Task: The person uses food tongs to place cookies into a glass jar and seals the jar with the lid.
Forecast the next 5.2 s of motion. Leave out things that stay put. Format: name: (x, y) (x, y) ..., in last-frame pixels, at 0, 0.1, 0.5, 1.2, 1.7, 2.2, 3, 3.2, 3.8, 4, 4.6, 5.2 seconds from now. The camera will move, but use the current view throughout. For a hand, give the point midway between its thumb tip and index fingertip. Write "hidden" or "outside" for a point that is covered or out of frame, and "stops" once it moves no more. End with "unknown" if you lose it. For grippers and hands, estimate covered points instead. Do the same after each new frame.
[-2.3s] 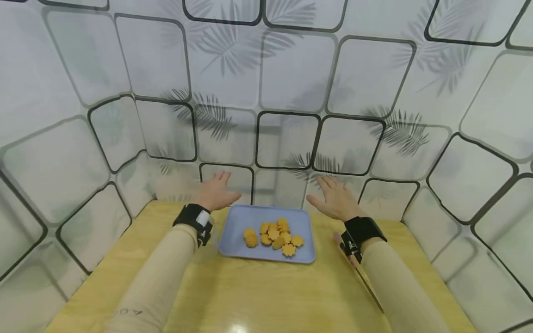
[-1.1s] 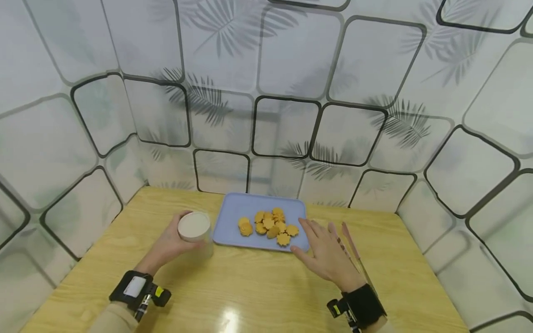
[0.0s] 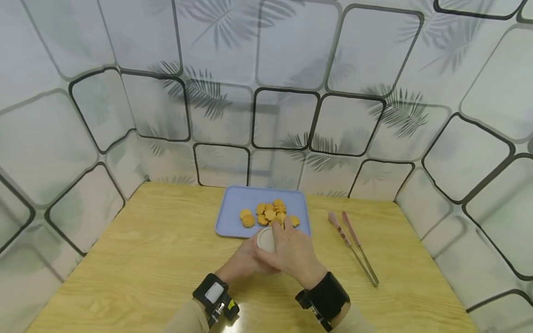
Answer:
round white jar lid: (268, 240) (268, 239) (268, 238) (268, 241) (268, 247) (272, 247) (273, 244) (285, 246) (309, 259) (307, 265) stops
pink-tipped food tongs: (354, 245) (354, 245) (354, 245) (354, 245) (354, 245) (354, 245) (354, 245) (354, 245) (354, 245) (354, 245) (349, 239) (341, 234)
right hand: (264, 239) (265, 239) (264, 239) (261, 244) (261, 256) (274, 255) (284, 252) (290, 255) (305, 265) (302, 271) (343, 242) (351, 247)

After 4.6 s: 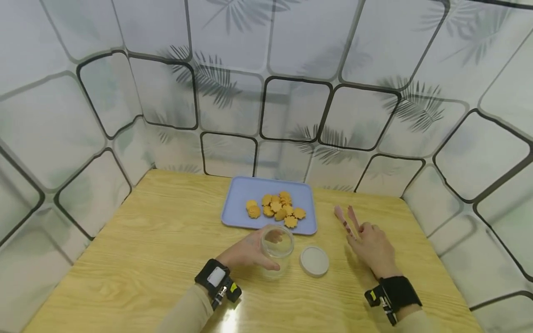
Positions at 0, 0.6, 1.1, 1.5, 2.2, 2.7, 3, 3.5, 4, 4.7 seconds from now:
pink-tipped food tongs: (358, 236) (349, 230) (333, 231) (331, 231) (329, 233) (331, 232) (331, 238) (328, 245) (315, 254) (316, 255)
flower-shaped cookie: (300, 214) (300, 214) (300, 214) (300, 214) (298, 212) (300, 212) (297, 214) (288, 220) (276, 233) (272, 248)
right hand: (350, 237) (357, 243) (343, 240) (340, 239) (338, 241) (344, 244) (343, 249) (346, 263) (340, 273) (340, 274)

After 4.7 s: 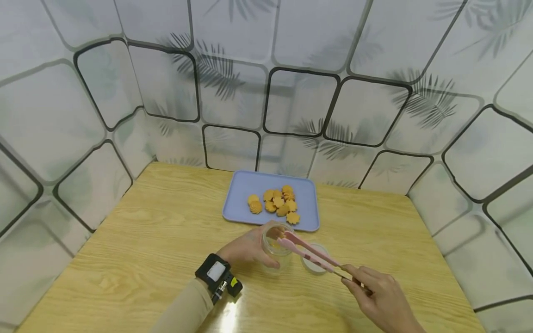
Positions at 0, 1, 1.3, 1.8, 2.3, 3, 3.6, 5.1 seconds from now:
pink-tipped food tongs: (321, 259) (325, 240) (322, 238) (321, 236) (328, 237) (325, 246) (319, 257) (318, 258)
flower-shaped cookie: (274, 245) (278, 258) (278, 258) (277, 258) (278, 258) (277, 257) (277, 258) hidden
flower-shaped cookie: (293, 217) (293, 217) (294, 216) (294, 215) (297, 213) (288, 217) (279, 229) (283, 236)
right hand: (343, 274) (336, 248) (332, 246) (331, 244) (340, 249) (341, 261) (337, 270) (336, 271)

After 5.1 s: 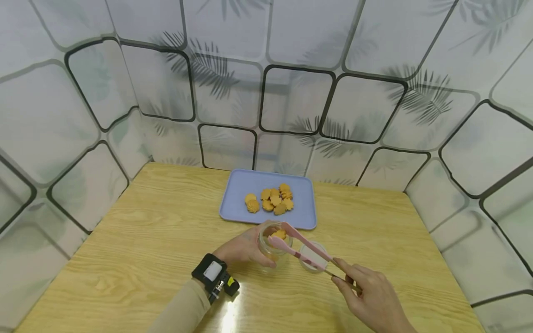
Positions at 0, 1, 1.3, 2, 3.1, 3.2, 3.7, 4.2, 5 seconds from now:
pink-tipped food tongs: (315, 256) (318, 224) (311, 220) (312, 226) (314, 229) (314, 228) (315, 228) (323, 229) (320, 252)
flower-shaped cookie: (280, 209) (280, 209) (280, 209) (278, 211) (284, 214) (284, 213) (285, 209) (289, 206) (275, 226)
right hand: (332, 269) (330, 233) (324, 227) (324, 236) (325, 237) (324, 236) (326, 239) (336, 241) (339, 265)

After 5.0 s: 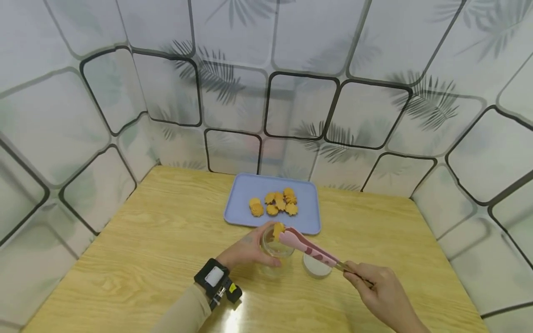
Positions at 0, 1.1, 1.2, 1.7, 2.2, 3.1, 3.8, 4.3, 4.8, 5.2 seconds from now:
pink-tipped food tongs: (324, 256) (325, 252) (329, 242) (326, 230) (319, 227) (320, 227) (326, 232) (327, 245) (322, 257) (320, 257)
flower-shaped cookie: (291, 209) (291, 209) (291, 209) (291, 209) (291, 209) (294, 212) (294, 207) (288, 217) (280, 229) (279, 231)
right hand: (343, 270) (345, 263) (347, 255) (337, 238) (329, 235) (332, 236) (341, 243) (345, 258) (340, 270) (339, 269)

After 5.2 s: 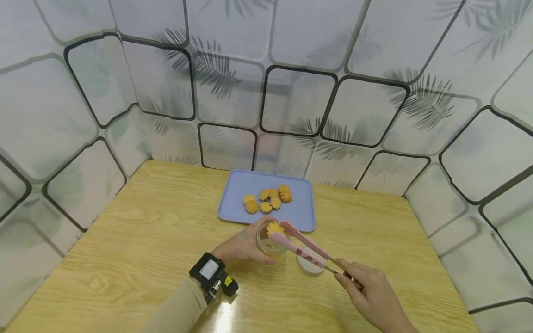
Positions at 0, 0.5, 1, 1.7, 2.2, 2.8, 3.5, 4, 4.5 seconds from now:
pink-tipped food tongs: (315, 255) (313, 255) (312, 254) (311, 232) (299, 222) (298, 218) (300, 220) (309, 224) (316, 251)
flower-shaped cookie: (276, 203) (276, 203) (276, 203) (276, 203) (276, 203) (273, 200) (274, 202) (277, 199) (275, 223)
right hand: (334, 268) (332, 268) (332, 267) (323, 241) (307, 231) (308, 226) (311, 229) (325, 239) (336, 266)

